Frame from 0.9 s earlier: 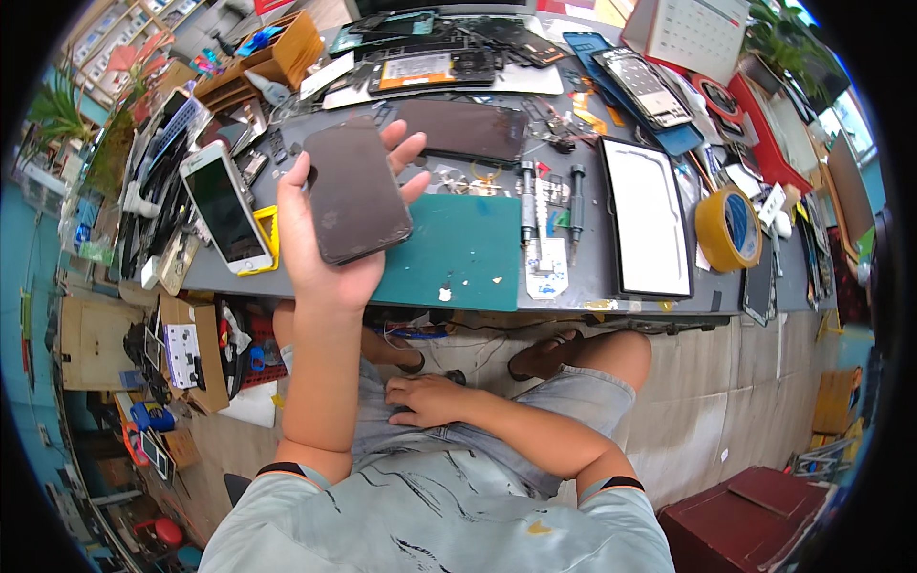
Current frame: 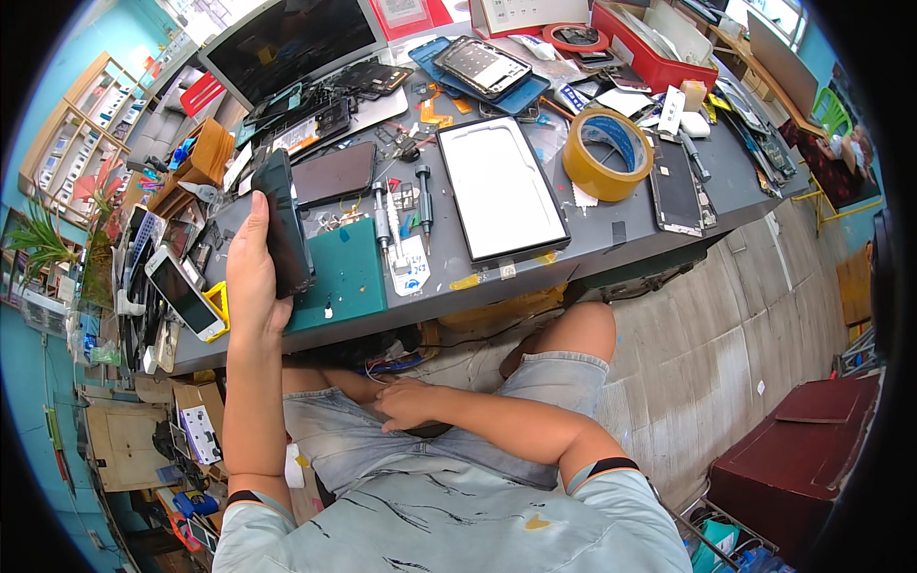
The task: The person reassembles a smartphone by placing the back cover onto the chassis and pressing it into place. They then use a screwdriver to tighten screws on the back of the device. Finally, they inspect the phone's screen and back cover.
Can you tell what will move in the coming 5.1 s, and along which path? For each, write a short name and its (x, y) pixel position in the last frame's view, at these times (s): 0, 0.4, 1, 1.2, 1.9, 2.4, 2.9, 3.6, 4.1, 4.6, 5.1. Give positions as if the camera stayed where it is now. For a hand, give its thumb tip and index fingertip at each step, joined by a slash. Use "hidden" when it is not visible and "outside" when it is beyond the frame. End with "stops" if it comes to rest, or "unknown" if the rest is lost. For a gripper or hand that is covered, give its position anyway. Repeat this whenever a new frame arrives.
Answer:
black smartphone screen assembly: (285, 223) (333, 198) (465, 170) (481, 170) (492, 172) (514, 179) stops
left hand: (255, 183)/(286, 197) (312, 153)/(335, 162) (446, 149)/(429, 119) (473, 149)/(438, 117) (489, 173)/(440, 128) (509, 199)/(471, 126) (481, 191)/(441, 119) (193, 256)/(165, 242) (184, 259)/(150, 249) (202, 284)/(170, 259) (189, 302)/(161, 287)
right hand: (387, 432)/(387, 409) (388, 431)/(390, 410) (391, 427)/(393, 405) (392, 426)/(393, 404) (395, 424)/(395, 404) (402, 421)/(402, 399) (403, 421)/(403, 398) (412, 422)/(417, 401) (414, 414)/(421, 393) stops

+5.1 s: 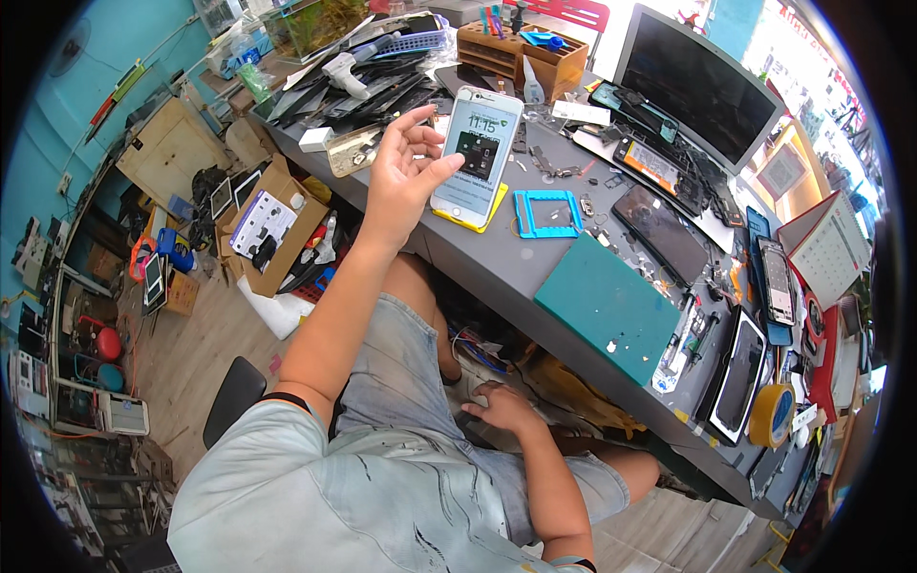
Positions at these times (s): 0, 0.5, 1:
left hand: (459, 161)/(432, 110) (461, 160)/(448, 111) (463, 143)/(475, 128)

